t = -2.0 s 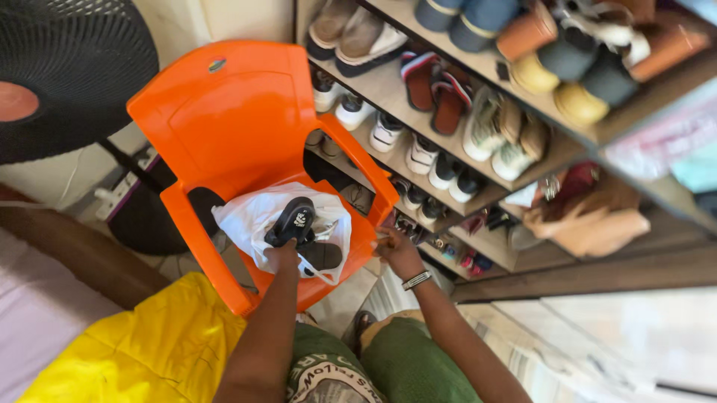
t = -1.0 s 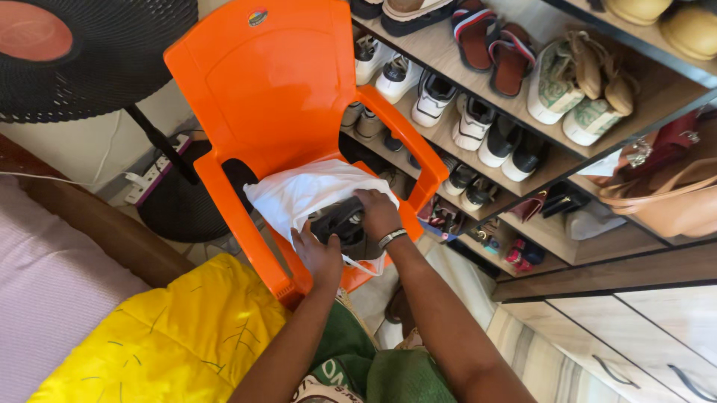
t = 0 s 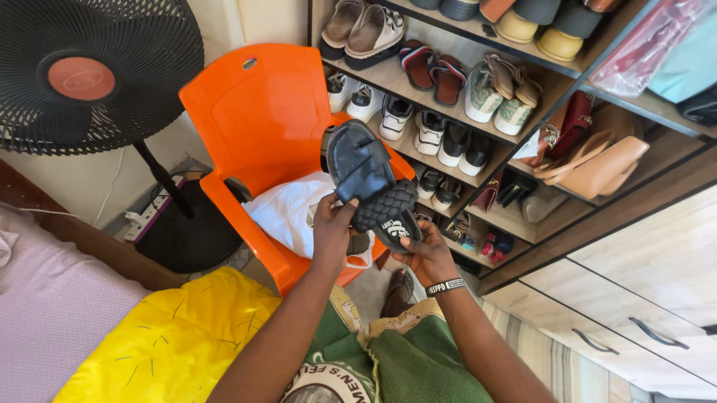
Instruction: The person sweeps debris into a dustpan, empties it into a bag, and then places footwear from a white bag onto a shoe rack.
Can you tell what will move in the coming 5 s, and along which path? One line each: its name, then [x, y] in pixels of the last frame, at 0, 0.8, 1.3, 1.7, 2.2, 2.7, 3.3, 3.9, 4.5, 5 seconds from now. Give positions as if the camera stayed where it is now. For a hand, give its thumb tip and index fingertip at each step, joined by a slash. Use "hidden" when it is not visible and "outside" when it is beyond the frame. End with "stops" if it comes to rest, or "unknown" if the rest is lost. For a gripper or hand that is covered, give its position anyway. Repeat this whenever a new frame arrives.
black braided slide sandal: [372, 186] [382, 198] [372, 200] [365, 207] [394, 191] [417, 188] [419, 181] [421, 189] [417, 192] [412, 192]
left hand: [354, 200]/[350, 192] [347, 206]/[359, 198] [337, 207]/[352, 204] [329, 207]/[348, 204] [347, 215]/[357, 209] [419, 255]/[401, 249] [418, 256]/[399, 246] [394, 228]/[377, 199] [383, 217]/[380, 204] [378, 216]/[372, 203]
right hand: [406, 239]/[413, 224] [408, 256]/[418, 236] [400, 264]/[412, 236] [433, 254]/[407, 240] [424, 257]/[426, 233] [433, 255]/[434, 233] [430, 257]/[434, 233] [464, 236]/[417, 229] [460, 235]/[416, 234] [456, 233]/[414, 232]

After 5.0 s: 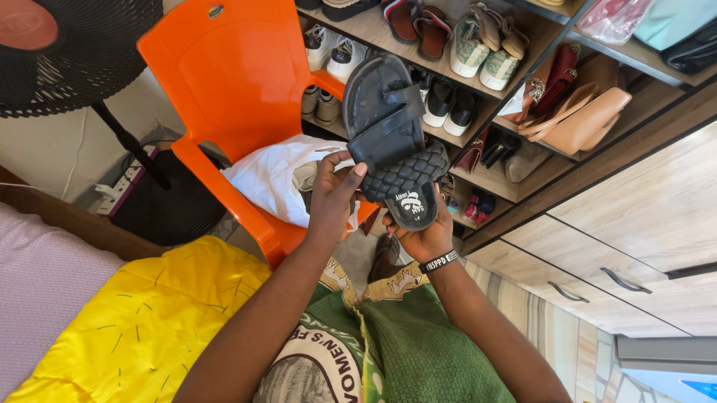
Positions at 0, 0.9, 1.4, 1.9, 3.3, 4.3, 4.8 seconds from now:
black braided slide sandal: [394, 141] [391, 169] [386, 190] [361, 193] [363, 172] stops
black braided slide sandal: [335, 203] [335, 203] [322, 197] [329, 189] stops
cream strappy platform sandal: hidden [327, 181] [327, 181] [327, 181] [362, 119] [361, 154] [393, 100]
left hand: [360, 166]/[353, 155] [358, 199]/[354, 195] [334, 204]/[335, 192] [317, 186]/[312, 181] [295, 137]/[297, 136] [335, 146]/[339, 146] [354, 144]/[356, 142]
right hand: [440, 184]/[397, 185] [414, 189]/[408, 188] [402, 200]/[403, 200] [368, 192]/[374, 190] [419, 131]/[430, 120] [399, 199]/[389, 186] [404, 134]/[398, 134]

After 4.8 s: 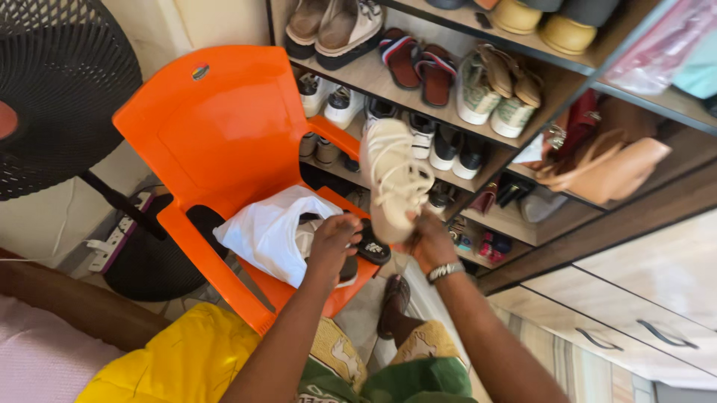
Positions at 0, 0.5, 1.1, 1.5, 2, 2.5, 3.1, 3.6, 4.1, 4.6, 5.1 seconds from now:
white plastic bag: [272, 229] [272, 229] [272, 229] [280, 233] [273, 225] [273, 229] [273, 229] [273, 229] [291, 217] [275, 215] [286, 231]
black braided slide sandal: [346, 269] [346, 269] [346, 269] [346, 269] [346, 269] [346, 269] [346, 269] [346, 269] [346, 269] [315, 252] [366, 248]
cream strappy platform sandal: [394, 179] [406, 48] [383, 62] stops
cream strappy platform sandal: hidden hidden hidden hidden hidden [373, 183] [407, 126] [452, 61] [442, 73] stops
left hand: [352, 224]/[354, 217] [380, 124]/[375, 121] [365, 143]/[366, 143] [300, 247]/[298, 247] [307, 229]/[311, 222] [321, 183]/[309, 171] [409, 191]/[389, 154] [379, 189]/[371, 173] [292, 236]/[295, 224] [298, 235]/[298, 211] [312, 228]/[310, 226]
right hand: [409, 210]/[402, 207] [419, 59]/[416, 63] [398, 54]/[408, 55] [329, 238]/[325, 236] [315, 247]/[312, 228] [417, 215]/[420, 192] [423, 179]/[426, 176] [463, 62]/[468, 75] [358, 218]/[355, 221] [318, 273]/[308, 252] [381, 263]/[379, 243]

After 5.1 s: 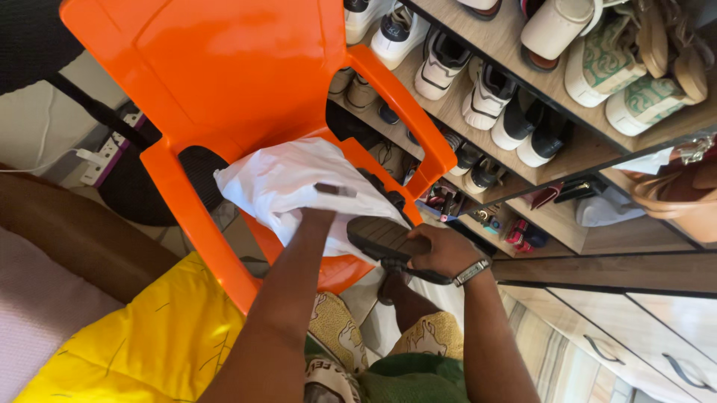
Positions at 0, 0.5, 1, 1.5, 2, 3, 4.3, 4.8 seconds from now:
black braided slide sandal: [398, 249] [432, 241] [351, 239] hidden hidden hidden [347, 265] [347, 265]
black heeled mule with tan insole: hidden [323, 254] [324, 253] [387, 383] outside hidden outside outside
left hand: [332, 191]/[330, 188] [356, 252]/[354, 246] [280, 240]/[272, 217] [356, 283]/[363, 264] [388, 348]/[383, 330] outside [401, 381]/[365, 264] [370, 262]/[352, 200]
right hand: [411, 266]/[412, 237] [439, 254]/[444, 223] [352, 244]/[361, 224] [463, 313]/[481, 222] outside outside [582, 396]/[572, 349] [529, 346]/[565, 306]

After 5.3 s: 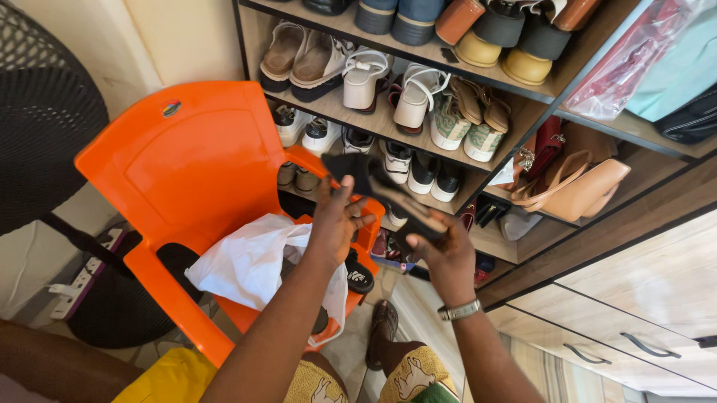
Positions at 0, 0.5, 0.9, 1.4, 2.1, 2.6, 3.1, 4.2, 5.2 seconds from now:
white plastic bag: [252, 263] [252, 263] [252, 263] [252, 263] [264, 264] [272, 264] [278, 265] [258, 244] [237, 271]
black braided slide sandal: [314, 313] [314, 313] [314, 313] [314, 313] [301, 294] [386, 251] [346, 250] [363, 261] [363, 261]
black heeled mule with tan insole: [387, 199] [471, 112] [515, 104] [506, 109] stops
black heeled mule with tan insole: hidden hidden hidden hidden hidden hidden [259, 255] hidden [340, 263]
left hand: [347, 182]/[334, 168] [390, 188]/[394, 187] [398, 190]/[402, 191] [353, 234]/[352, 228] [277, 286]/[267, 295] [287, 282]/[260, 261] [227, 264]/[226, 261] [238, 265]/[235, 261] [290, 265]/[298, 266]
right hand: [410, 241]/[429, 214] [456, 123]/[489, 117] [503, 102]/[539, 104] [445, 160]/[455, 152] [300, 315]/[323, 278] [404, 271]/[403, 237] [358, 280]/[352, 269] [261, 272]/[260, 263] [393, 256]/[387, 250]

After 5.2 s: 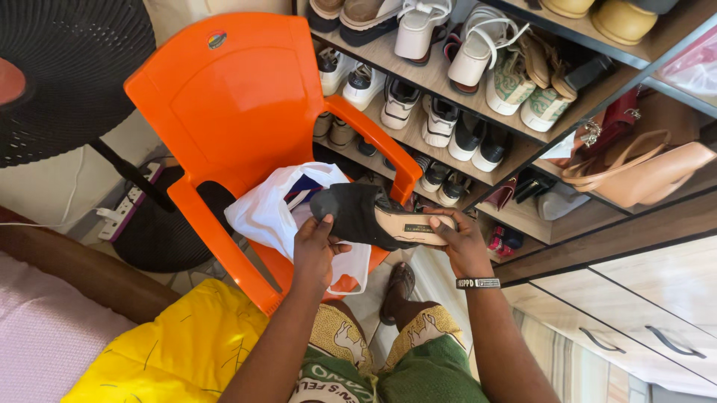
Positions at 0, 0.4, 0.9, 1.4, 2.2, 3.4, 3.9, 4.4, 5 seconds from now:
white plastic bag: [280, 213] [280, 213] [300, 220] [309, 227] [319, 223] [311, 220] [336, 216] [408, 141] [422, 141]
black braided slide sandal: hidden hidden hidden hidden hidden [395, 201] [397, 179] [399, 153] [399, 153]
black braided slide sandal: [392, 222] [392, 222] [392, 222] [392, 222] [422, 209] [311, 232] hidden hidden hidden
black heeled mule with tan insole: [587, 69] [587, 69] [587, 69] [587, 69] [587, 69] [587, 69] [587, 69] [587, 69] [577, 83]
black heeled mule with tan insole: [381, 219] [376, 222] [321, 232] [317, 243] [317, 243] hidden hidden hidden hidden
left hand: [328, 216]/[336, 218] [320, 221]/[329, 223] [289, 243]/[284, 240] [283, 221]/[284, 240] [298, 222]/[297, 227] [284, 220]/[285, 232] [313, 179]/[323, 189] [341, 127]/[358, 134] [385, 106]/[393, 123]
right hand: [435, 219]/[428, 213] [425, 243]/[425, 211] [334, 236]/[349, 225] [406, 206]/[405, 205] [466, 238]/[469, 216] [415, 223]/[420, 216] [344, 211]/[335, 215] [491, 149]/[497, 149] [563, 120]/[572, 114]

